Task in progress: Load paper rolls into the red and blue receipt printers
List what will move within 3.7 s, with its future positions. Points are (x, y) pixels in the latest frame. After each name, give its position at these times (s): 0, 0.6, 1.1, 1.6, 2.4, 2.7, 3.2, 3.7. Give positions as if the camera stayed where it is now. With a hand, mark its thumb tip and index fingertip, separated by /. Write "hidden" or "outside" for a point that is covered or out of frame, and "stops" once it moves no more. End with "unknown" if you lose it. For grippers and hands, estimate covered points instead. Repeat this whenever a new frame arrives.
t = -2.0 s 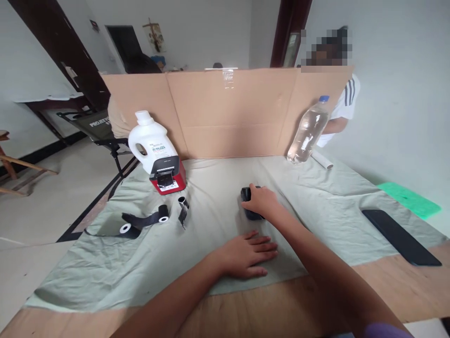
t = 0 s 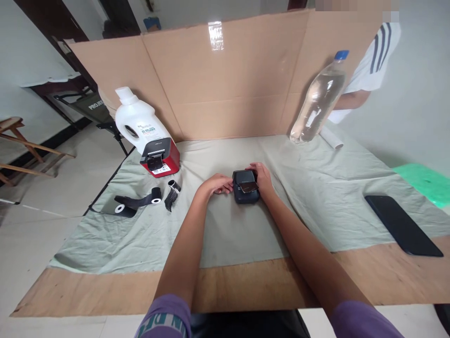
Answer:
left hand: (236, 182)/(233, 187) (236, 183)/(232, 187) (232, 186)/(234, 184) (228, 192)/(237, 183) (237, 188)/(235, 180) (239, 188)/(236, 180) stops
right hand: (258, 162)/(251, 166) (258, 163)/(250, 166) (258, 163)/(251, 166) (258, 163)/(254, 164) (256, 168)/(254, 167) (254, 177)/(249, 170) (255, 178)/(249, 168) (248, 163)/(252, 167)

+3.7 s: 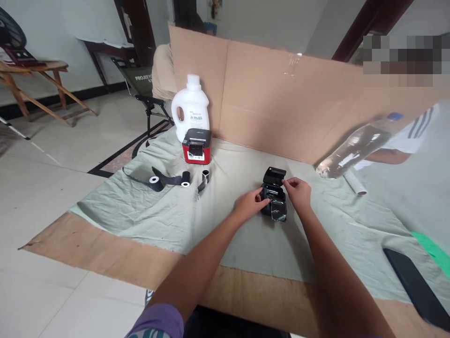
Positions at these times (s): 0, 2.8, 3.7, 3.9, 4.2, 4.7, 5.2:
thin black paper roll: (205, 176) (246, 174) (270, 193) (270, 193) (274, 195) hidden hidden
left hand: (269, 201)/(264, 189) (268, 201)/(262, 196) (269, 205)/(274, 196) (270, 206)/(274, 194) (270, 205)/(276, 200) (270, 207)/(275, 204) (270, 206)/(270, 190)
right hand: (281, 180)/(282, 186) (248, 180)/(247, 175) (277, 192)/(272, 186) (276, 191)/(273, 188) (283, 177)/(284, 169) (282, 196)/(281, 189) (282, 197)/(279, 187)

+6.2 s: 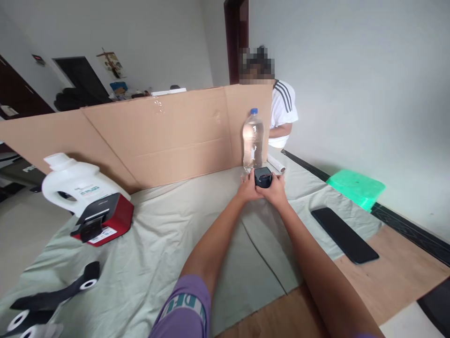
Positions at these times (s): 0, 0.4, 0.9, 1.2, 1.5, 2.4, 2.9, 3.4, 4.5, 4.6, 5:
red and black receipt printer: (104, 220) (104, 220) (104, 220) (104, 218) (103, 221) (191, 231) stops
left hand: (265, 196)/(252, 168) (270, 193)/(261, 171) (110, 217)/(103, 202) (82, 222)/(88, 221) (80, 225)/(90, 216) (167, 253)/(163, 228) (169, 252)/(165, 230) (167, 256)/(164, 231) (171, 257)/(173, 247) stops
right hand: (256, 188)/(268, 174) (265, 187)/(275, 176) (210, 203)/(215, 182) (112, 231)/(124, 205) (97, 239)/(110, 209) (196, 259)/(203, 228) stops

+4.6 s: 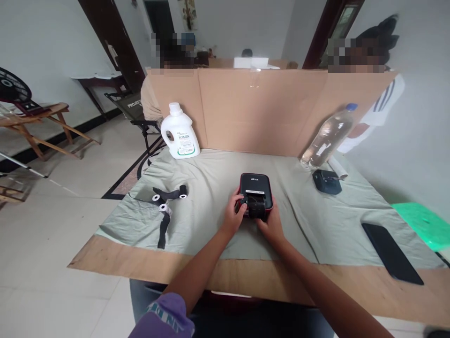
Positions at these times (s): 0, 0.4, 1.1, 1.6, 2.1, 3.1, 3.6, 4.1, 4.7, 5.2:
red and black receipt printer: (255, 195) (255, 195) (254, 196) (249, 195) (244, 191) (242, 193) (254, 195) stops
black paper roll with white core: (165, 207) (165, 207) (165, 207) (165, 207) (165, 207) (166, 206) (231, 180) (253, 189) (253, 189) (255, 193)
black paper roll with curled tail: hidden hidden (254, 195) (252, 185) (195, 181) (198, 186) stops
left hand: (244, 203)/(244, 198) (244, 203)/(243, 198) (243, 202)/(244, 197) (245, 203)/(244, 197) (243, 203)/(244, 194) (243, 203)/(243, 195) (244, 202)/(243, 196) (246, 207)/(248, 202) (254, 208)/(256, 204) (249, 212)/(256, 211)
right hand: (255, 213)/(268, 193) (256, 214)/(269, 193) (269, 190)/(259, 185) (254, 191)/(249, 190) (200, 184)/(192, 181) (170, 204)/(166, 201) (238, 184)/(242, 178) (260, 190)/(254, 184) (259, 190)/(252, 185) (271, 165)/(268, 164)

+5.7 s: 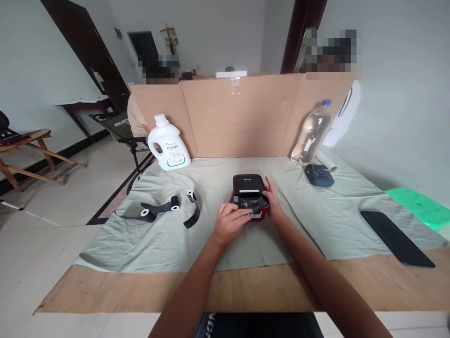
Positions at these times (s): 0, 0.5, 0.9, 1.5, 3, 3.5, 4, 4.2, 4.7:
dark blue receipt printer: (319, 175) (319, 175) (319, 175) (319, 175) (319, 175) (319, 175) (311, 174) (282, 179) (252, 187)
red and black receipt printer: (250, 196) (250, 198) (250, 197) (251, 197) (177, 171) stops
black paper roll with curled tail: (191, 195) (191, 195) (191, 195) (191, 195) (191, 195) (191, 195) (176, 202) (180, 211) (162, 218)
left hand: (247, 215)/(254, 218) (233, 198)/(238, 195) (234, 196)/(239, 195) (238, 201)/(235, 190) (162, 171)/(163, 164) (196, 195)/(193, 192) (176, 209)/(178, 201) (181, 221)/(181, 213) (169, 219)/(156, 225)
right hand: (264, 191)/(265, 177) (263, 192)/(263, 178) (264, 191)/(261, 179) (267, 198)/(261, 182) (191, 180)/(194, 170) (325, 190)/(337, 188) (304, 179)/(323, 174) (276, 188)/(290, 181) (247, 196)/(257, 188)

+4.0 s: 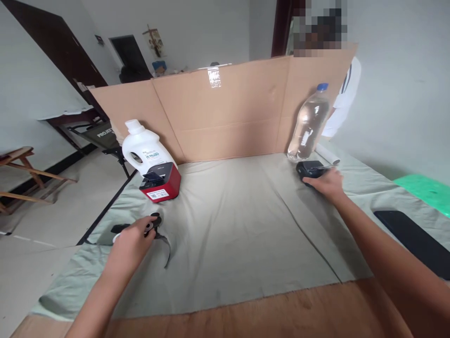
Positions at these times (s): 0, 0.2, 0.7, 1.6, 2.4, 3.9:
dark blue receipt printer: (311, 171) (278, 180) (244, 193) (241, 204) (244, 203) (242, 200)
black paper roll with curled tail: (155, 221) (159, 232) (138, 242) (135, 249) (131, 250) (131, 250)
left hand: (154, 229)/(158, 218) (160, 245)/(161, 233) (145, 245)/(130, 252) (149, 247)/(126, 245) (229, 207)/(235, 197) (239, 208)/(234, 195)
right hand: (303, 177)/(325, 170) (272, 192)/(287, 182) (239, 204)/(250, 194) (237, 208)/(253, 185) (257, 186)/(254, 180) (254, 188)/(250, 182)

